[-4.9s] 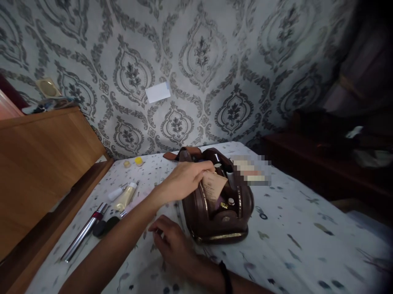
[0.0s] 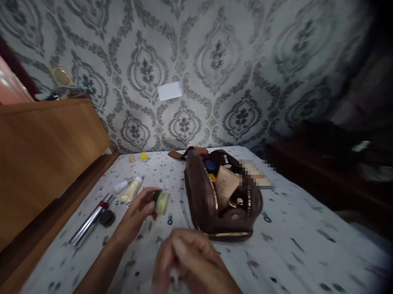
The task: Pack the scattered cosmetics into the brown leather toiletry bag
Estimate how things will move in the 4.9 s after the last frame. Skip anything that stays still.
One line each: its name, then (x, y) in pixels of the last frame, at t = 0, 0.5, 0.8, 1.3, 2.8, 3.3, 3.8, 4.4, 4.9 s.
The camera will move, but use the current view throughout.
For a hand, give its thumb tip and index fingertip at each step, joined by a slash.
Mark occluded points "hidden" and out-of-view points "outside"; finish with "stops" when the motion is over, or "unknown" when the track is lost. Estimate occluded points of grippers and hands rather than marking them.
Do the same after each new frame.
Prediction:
green jar with dark lid: (161, 202) (164, 208) (168, 213) (168, 205) (241, 176) (242, 183) (242, 188) hidden hidden
left hand: (154, 201)/(160, 191) (160, 217)/(163, 196) (165, 223)/(169, 200) (161, 206)/(165, 194) (229, 180)/(248, 187) (237, 190)/(243, 194) (223, 174)/(240, 185) (220, 171)/(227, 173) (137, 172)/(140, 168)
right hand: (172, 233)/(168, 264) (168, 213)/(169, 201) (178, 206)/(169, 221) (225, 212)/(215, 204) unknown

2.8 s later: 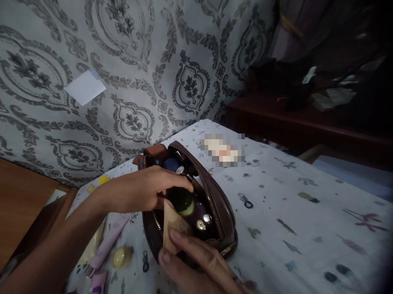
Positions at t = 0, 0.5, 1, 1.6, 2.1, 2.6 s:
beige cosmetic tube: hidden hidden hidden (176, 210) (170, 219) (174, 208)
green jar with dark lid: (182, 200) (192, 201) (195, 208) hidden hidden hidden
left hand: (175, 204)/(201, 203) (192, 210)/(202, 210) (166, 196)/(192, 204) (153, 201)/(167, 197) (41, 255)/(57, 237) outside/(63, 293)

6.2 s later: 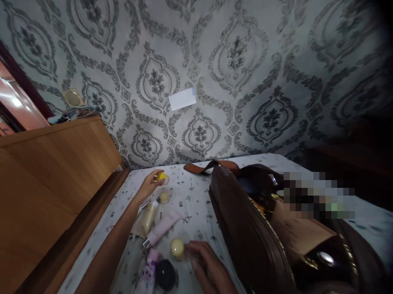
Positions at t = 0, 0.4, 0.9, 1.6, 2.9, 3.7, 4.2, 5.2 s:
beige cosmetic tube: (299, 231) (299, 231) (299, 231) (299, 231) (299, 231) (299, 231) (299, 231) (284, 235)
white jar with bright yellow lid: (162, 177) (209, 285) outside outside outside outside outside (248, 206)
left hand: (163, 179)/(164, 172) (209, 287)/(216, 259) outside/(202, 281) outside/(196, 279) outside/(205, 269) outside/(205, 269) outside/(204, 276) (249, 213)/(237, 181)

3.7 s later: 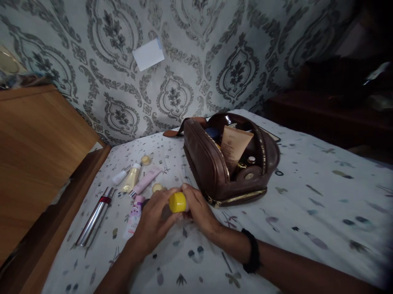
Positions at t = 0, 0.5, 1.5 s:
white jar with bright yellow lid: (178, 203) (176, 208) (194, 127)
left hand: (179, 211)/(177, 191) (177, 217)/(176, 195) (195, 127)/(190, 111)
right hand: (181, 183)/(179, 198) (178, 185)/(175, 199) (250, 162)/(234, 145)

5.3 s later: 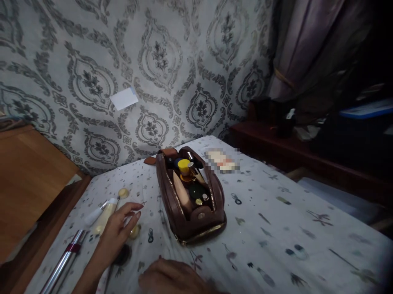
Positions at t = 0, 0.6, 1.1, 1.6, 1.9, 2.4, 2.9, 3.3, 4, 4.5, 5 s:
small jar with pale gold lid: (134, 231) (128, 228) (138, 234) (140, 237) (141, 236) (139, 237) (141, 236) (141, 237) (143, 239) (138, 234) (145, 187)
left hand: (140, 210)/(143, 207) (130, 230)/(132, 217) (136, 240)/(136, 223) (139, 244)/(141, 230) (137, 243)/(137, 232) (138, 241)/(139, 236) (138, 244)/(136, 228) (143, 249)/(135, 222) (140, 249)/(141, 231) (134, 242)/(133, 225) (142, 195)/(141, 179)

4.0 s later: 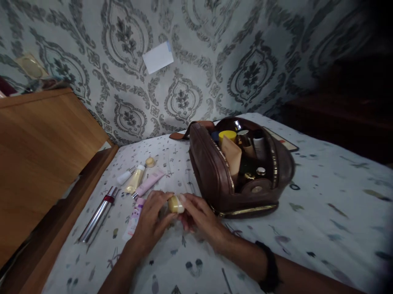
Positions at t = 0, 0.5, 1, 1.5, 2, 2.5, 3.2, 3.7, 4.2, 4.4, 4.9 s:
small jar with pale gold lid: (176, 204) (169, 200) (191, 148) (257, 150) (258, 158) (255, 162) (250, 160) stops
small jar with pale gold lid: (150, 162) (150, 162) (150, 162) (150, 162) (150, 162) (150, 162) (150, 162) (150, 162) (179, 198) stops
left hand: (175, 212)/(175, 197) (167, 205)/(164, 191) (192, 154)/(187, 138) (258, 152)/(255, 148) (257, 155)/(253, 153) (264, 151)/(255, 153) (146, 143)/(149, 145) (151, 164)/(153, 157) (178, 205)/(179, 191) (179, 207)/(179, 195) (177, 208)/(175, 194)
right hand: (179, 194)/(176, 209) (190, 187)/(174, 202) (188, 190)/(174, 204) (181, 187)/(173, 205) (179, 187)/(173, 206) (178, 187)/(172, 205) (183, 189)/(174, 203) (183, 190)/(173, 203) (185, 187)/(176, 199) (182, 190)/(177, 202) (180, 192)/(177, 203)

